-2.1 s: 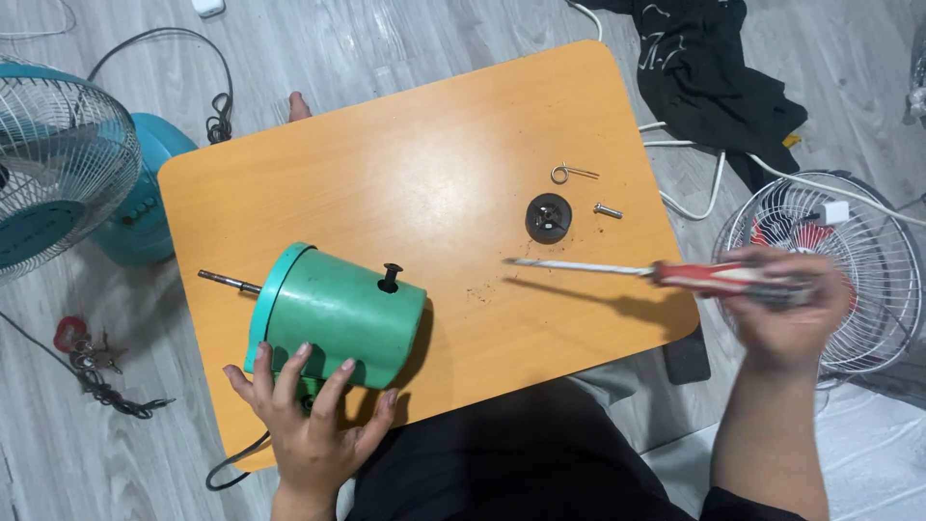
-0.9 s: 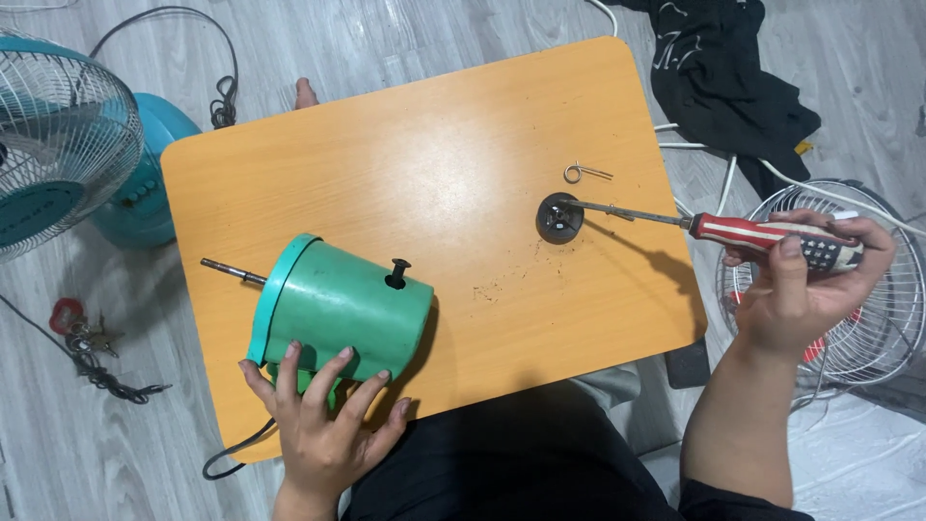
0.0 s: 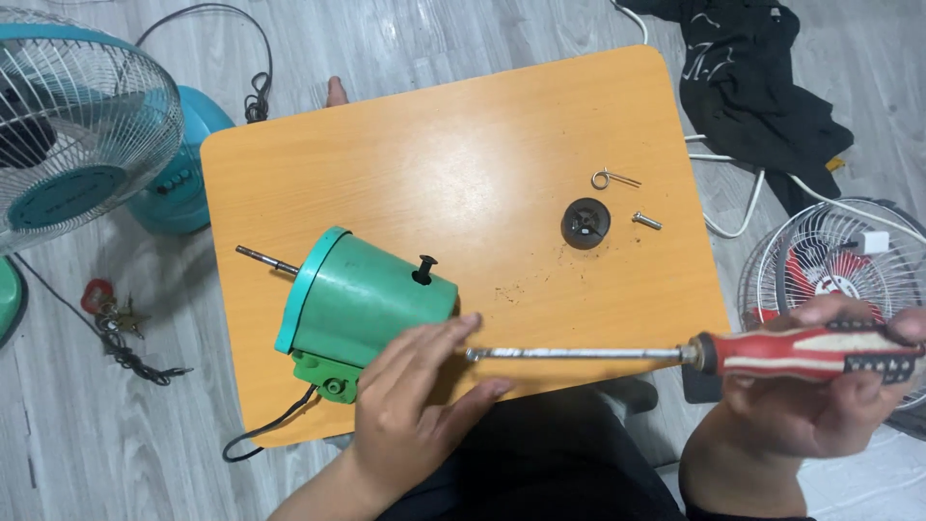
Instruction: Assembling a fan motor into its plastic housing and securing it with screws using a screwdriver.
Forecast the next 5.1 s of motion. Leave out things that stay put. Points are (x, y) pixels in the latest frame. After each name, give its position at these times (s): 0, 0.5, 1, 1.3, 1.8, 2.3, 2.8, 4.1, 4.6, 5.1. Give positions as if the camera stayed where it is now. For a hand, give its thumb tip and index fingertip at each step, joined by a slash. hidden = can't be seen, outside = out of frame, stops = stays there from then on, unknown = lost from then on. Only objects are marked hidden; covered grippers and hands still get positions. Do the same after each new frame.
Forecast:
flag-pattern screwdriver: (705, 353) (666, 381) (611, 368) (606, 369) (585, 366) (597, 385) (562, 348) (602, 329) (603, 340) (601, 345)
green fan motor housing: (369, 310) (369, 310) (369, 310) (369, 310) (369, 310) (369, 310) (369, 310) (348, 298) (350, 289) (350, 289)
small screw: (472, 355) (391, 354) (390, 353) (389, 351) (375, 345) (383, 355) (363, 370) (432, 318) (416, 314) (415, 311)
left hand: (511, 383)/(471, 317) (374, 359)/(379, 355) (365, 344)/(385, 339) (361, 344)/(386, 340) (350, 341)/(375, 339) (371, 359)/(379, 351) (368, 397)/(370, 367) (379, 360)/(273, 269) (380, 352)/(272, 264) (378, 348)/(269, 262)
right hand: (857, 371)/(894, 326) (806, 402)/(841, 359) (731, 400)/(768, 358) (719, 396)/(759, 360) (683, 397)/(736, 371) (757, 424)/(669, 367) (640, 359)/(652, 317) (688, 345)/(706, 309) (690, 370)/(726, 333) (684, 384)/(730, 351)

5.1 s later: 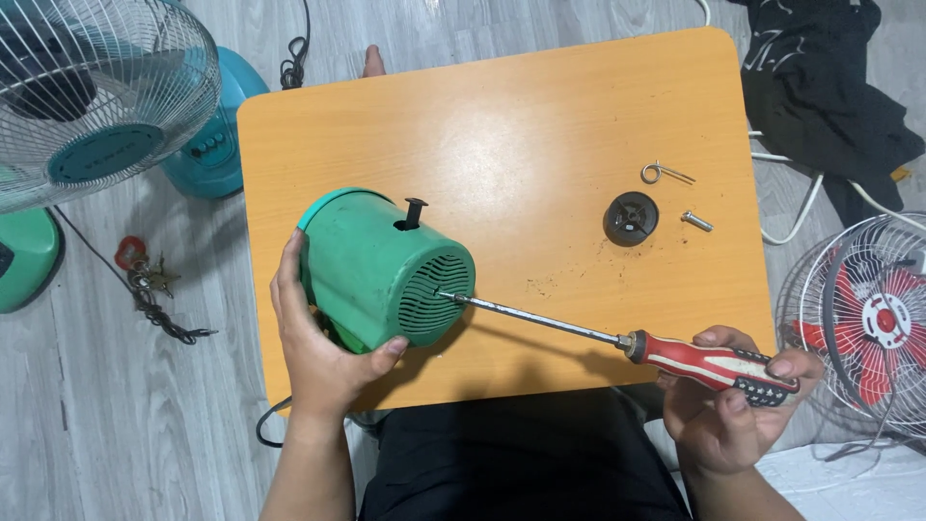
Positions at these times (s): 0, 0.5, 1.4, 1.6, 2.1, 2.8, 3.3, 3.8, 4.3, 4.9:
flag-pattern screwdriver: (637, 346) (625, 358) (614, 384) (621, 373) (638, 347) (638, 329) (635, 306) (638, 300) (629, 288) (633, 337)
green fan motor housing: (383, 269) (382, 268) (389, 272) (390, 273) (399, 277) (403, 272) (401, 270) (416, 281) (405, 274) (395, 295)
small screw: (443, 294) (444, 292) (459, 298) (462, 298) (476, 295) (486, 281) (485, 276) hidden hidden (462, 289)
left hand: (408, 332)/(301, 235) (410, 334)/(300, 236) (427, 341)/(315, 245) (432, 343)/(317, 247) (450, 345)/(331, 255) (419, 341)/(312, 245) (374, 308)/(357, 265) (394, 324)/(358, 249) (384, 314)/(356, 243) (353, 330)/(360, 287)
right hand: (725, 395)/(782, 366) (711, 418)/(774, 401) (683, 458)/(777, 468) (703, 458)/(785, 433) (745, 421)/(803, 381) (734, 393)/(786, 353) (730, 345)/(780, 309) (755, 318)/(761, 285) (738, 311)/(754, 286) (744, 410)/(811, 393)

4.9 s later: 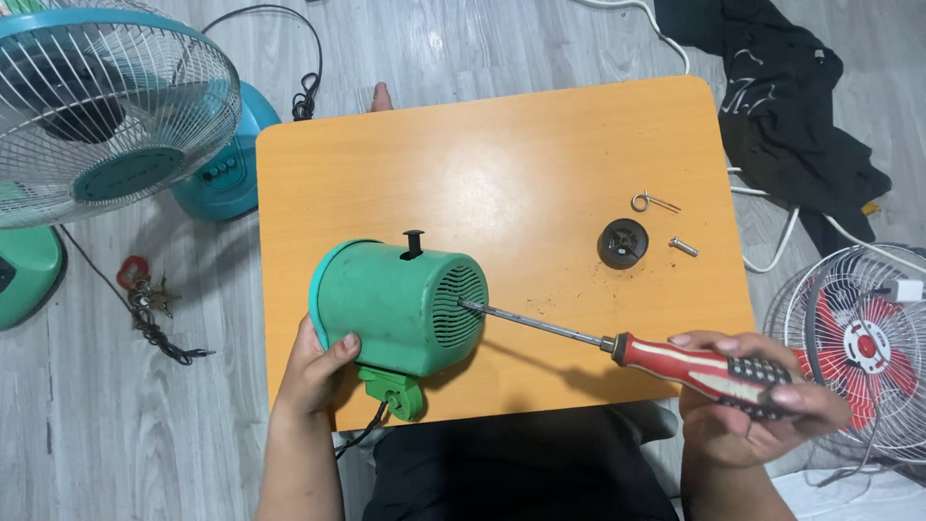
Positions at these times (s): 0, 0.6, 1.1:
flag-pattern screwdriver: (622, 349) (631, 369) (637, 359)
right hand: (726, 415)/(784, 397) (737, 449)/(776, 415) (714, 442)/(813, 389)

